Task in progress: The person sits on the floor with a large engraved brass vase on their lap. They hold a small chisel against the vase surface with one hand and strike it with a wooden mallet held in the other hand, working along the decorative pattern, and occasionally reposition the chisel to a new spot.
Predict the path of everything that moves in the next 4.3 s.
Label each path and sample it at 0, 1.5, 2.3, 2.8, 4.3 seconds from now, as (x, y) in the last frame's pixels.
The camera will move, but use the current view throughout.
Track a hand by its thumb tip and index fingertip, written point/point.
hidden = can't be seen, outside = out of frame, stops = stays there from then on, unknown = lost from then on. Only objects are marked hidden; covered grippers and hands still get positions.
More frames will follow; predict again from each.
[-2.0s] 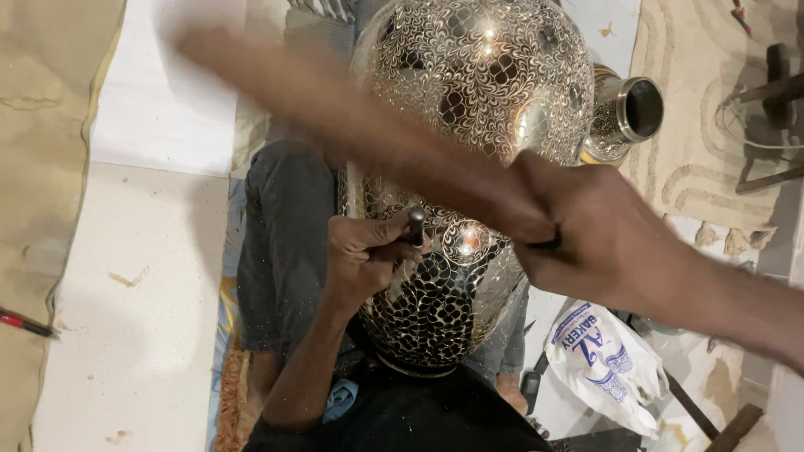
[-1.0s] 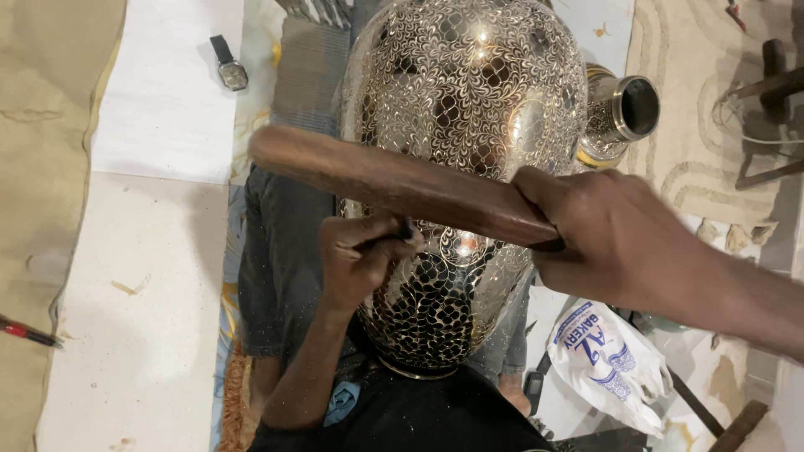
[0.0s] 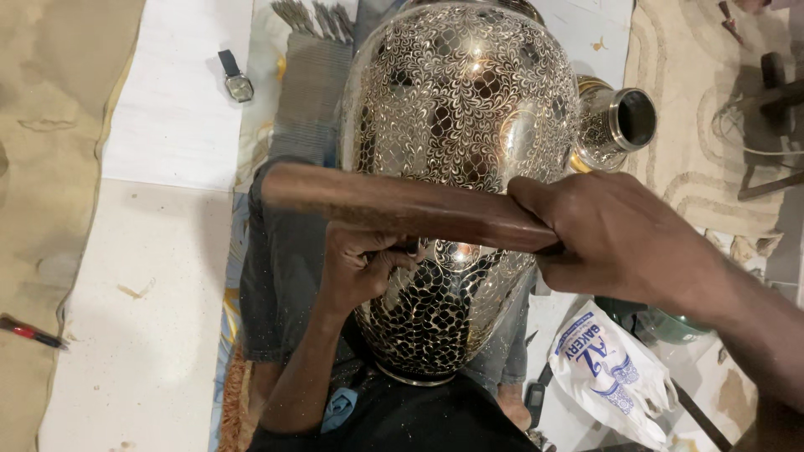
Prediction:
wooden mallet stick: (412, 211) (417, 215) (406, 180) (417, 214) (433, 192)
small metal chisel: (410, 246) (421, 251) (428, 247) (429, 253) (423, 244)
left hand: (401, 236)/(417, 225) (409, 252)/(426, 246) (416, 251)/(429, 234) (415, 249)/(433, 228) (414, 245)/(427, 236)
right hand: (566, 262)/(544, 240) (546, 267)/(538, 243) (545, 267)/(541, 241) (548, 279)/(545, 240) (511, 284)/(509, 248)

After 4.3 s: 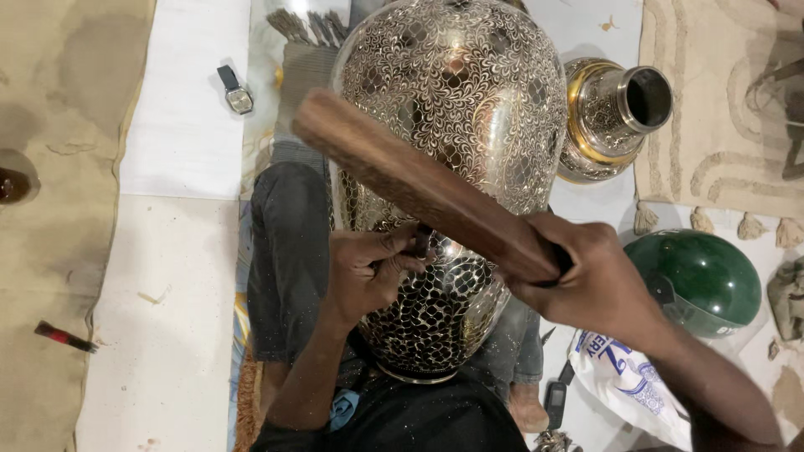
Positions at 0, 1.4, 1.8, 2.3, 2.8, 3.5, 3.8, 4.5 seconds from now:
wooden mallet stick: (430, 188) (401, 185) (423, 171) (388, 199) (384, 191) (405, 179) (438, 144) (434, 208)
small metal chisel: (421, 241) (421, 247) (407, 231) (407, 243) (409, 241) (426, 241) (437, 240) (433, 245)
left hand: (413, 243)/(424, 233) (398, 251)/(420, 235) (403, 236)/(413, 226) (397, 242)/(414, 233) (396, 240)/(414, 233) (411, 232)/(431, 236) (417, 238)/(438, 240) (409, 239)/(438, 219)
right hand: (514, 279)/(510, 241) (542, 276)/(527, 235) (528, 264)/(520, 227) (555, 243)/(533, 230) (539, 260)/(524, 229) (533, 262)/(522, 227) (530, 262)/(540, 220) (560, 272)/(558, 236)

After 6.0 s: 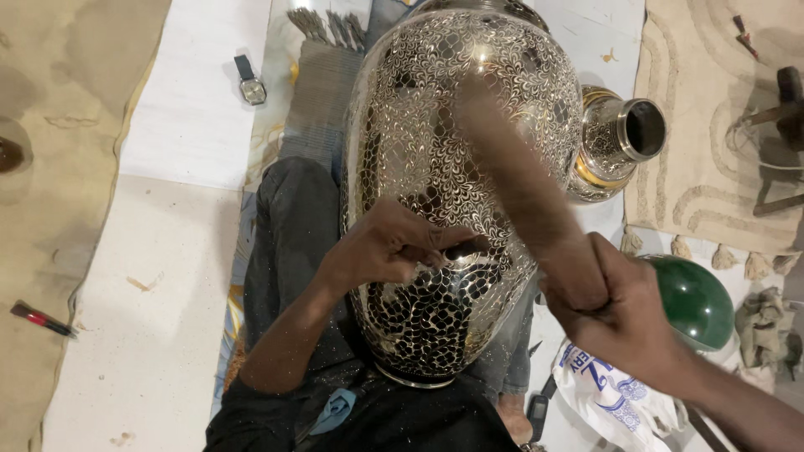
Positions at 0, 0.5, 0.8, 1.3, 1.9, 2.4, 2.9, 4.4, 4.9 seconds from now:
wooden mallet stick: (534, 198) (539, 223) (535, 192) (553, 176) (549, 212) (551, 231) (515, 244) (582, 253) (598, 299)
small metal chisel: (462, 249) (466, 248) (472, 250) (474, 249) (479, 259) (483, 261) (468, 263) (489, 270) (488, 275)
left hand: (421, 256)/(464, 239) (429, 250)/(467, 238) (431, 257)/(455, 259) (436, 248)/(467, 248) (441, 251)/(484, 242) (435, 258)/(474, 253) (430, 270)/(471, 251) (449, 262)/(485, 262) (442, 262)/(452, 267)
right hand: (560, 294)/(571, 271) (592, 317)/(596, 289) (564, 295)/(579, 273) (572, 275)/(591, 255) (555, 303)/(573, 280) (579, 319)/(590, 298) (569, 319)/(577, 291) (566, 320)/(586, 308) (567, 326)/(579, 312)

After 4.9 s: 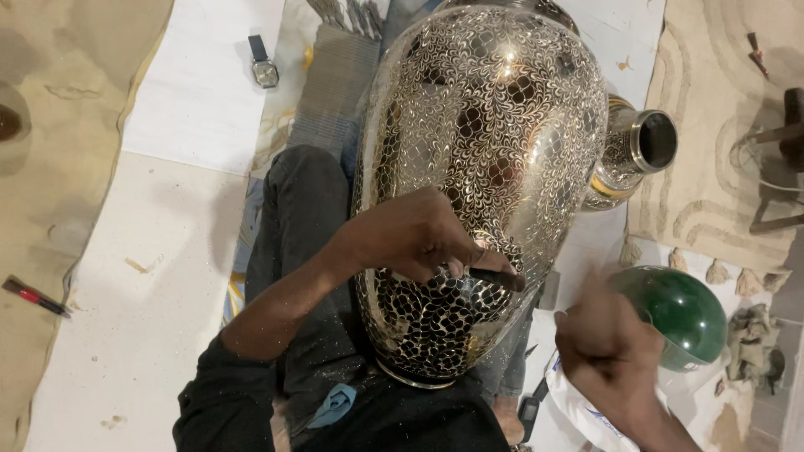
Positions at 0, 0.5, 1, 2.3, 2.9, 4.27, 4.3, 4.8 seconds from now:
wooden mallet stick: (601, 308) (620, 302) (550, 257) (657, 271) (569, 276) (550, 317) (587, 353) (536, 299)
left hand: (449, 261)/(459, 267) (452, 251)/(493, 272) (431, 292)/(491, 263) (457, 246)/(501, 254) (455, 240)/(495, 260) (442, 254)/(455, 272) (441, 256)/(454, 273) (449, 258)/(478, 275)
right hand: (567, 332)/(580, 319) (559, 326)/(575, 335) (524, 332)/(545, 326) (563, 319)/(583, 334) (560, 332)/(579, 321) (545, 341)/(557, 340) (543, 338)/(553, 349) (545, 356)/(565, 339)

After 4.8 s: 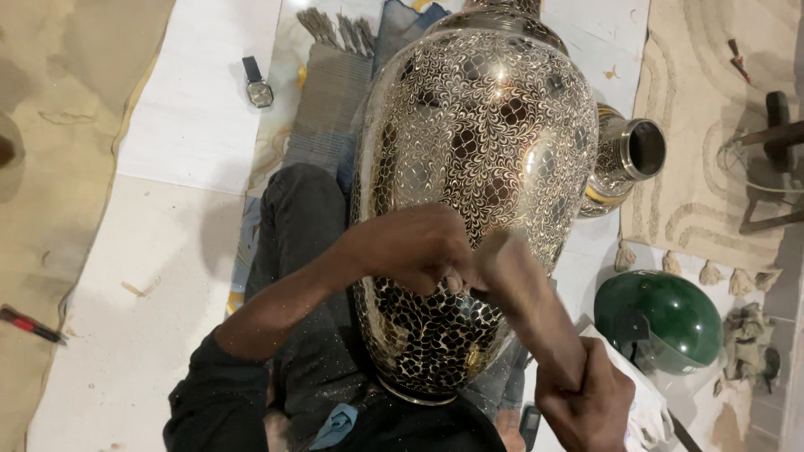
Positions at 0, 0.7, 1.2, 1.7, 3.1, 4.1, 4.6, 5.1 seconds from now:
wooden mallet stick: (534, 308) (526, 271) (564, 285) (571, 269) (521, 281) (467, 252) (406, 259) (458, 257)
small metal chisel: (480, 295) (419, 211) (334, 202) (221, 242) (200, 199) (394, 252) (335, 292) hidden
large engraved brass vase: (467, 201) (467, 201) (468, 201) (463, 199) (460, 193) (523, 172) stops
left hand: (447, 270)/(476, 287) (405, 235)/(433, 215) (362, 208)/(353, 185) (254, 228)/(235, 218) (224, 187)/(222, 174) (420, 269)/(413, 249) (369, 287)/(358, 273) (368, 272)/(355, 252)
right hand: (546, 365)/(565, 346) (479, 356)/(498, 325) (480, 355)/(495, 340) (491, 339)/(500, 326) (465, 310)/(466, 315) (463, 312)/(479, 294) (506, 332)/(516, 295) (531, 291)/(540, 272)

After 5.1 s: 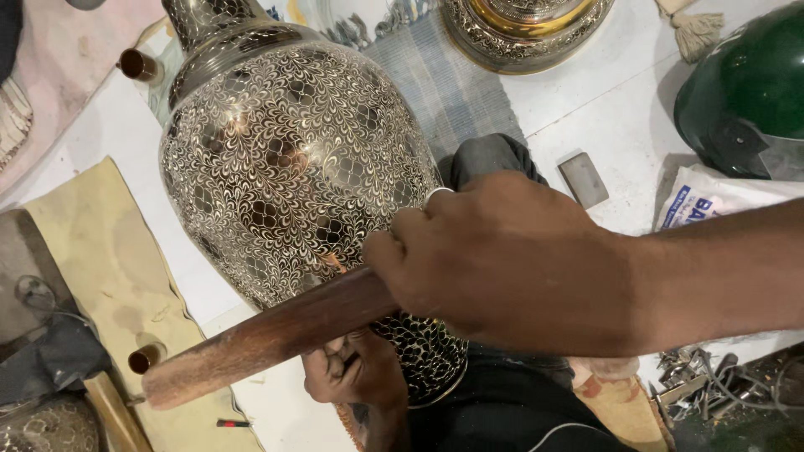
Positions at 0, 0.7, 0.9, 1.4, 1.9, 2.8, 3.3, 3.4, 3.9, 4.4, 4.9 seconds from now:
wooden mallet stick: (283, 333) (230, 390) (249, 376) (273, 367) (223, 397) (269, 362) (235, 369) (206, 370) (196, 342) (228, 362) (273, 336)
left hand: (344, 308)/(323, 301) (357, 306)/(336, 300) (356, 306)/(335, 301) (362, 309)/(343, 304) (363, 306)/(346, 301) (356, 303)/(340, 297) (356, 303)/(340, 297) (351, 303)/(336, 296) (345, 299)/(331, 297) (348, 313)/(334, 315) (343, 299)/(334, 299)
right hand: (428, 276)/(429, 250) (343, 379)/(374, 308) (339, 373)/(386, 299) (371, 350)/(387, 293) (314, 424)/(332, 322) (403, 320)/(419, 298) (327, 331)/(367, 285) (351, 336)/(373, 298) (300, 351)/(272, 241) (365, 288)/(383, 274) (387, 288)/(396, 276)

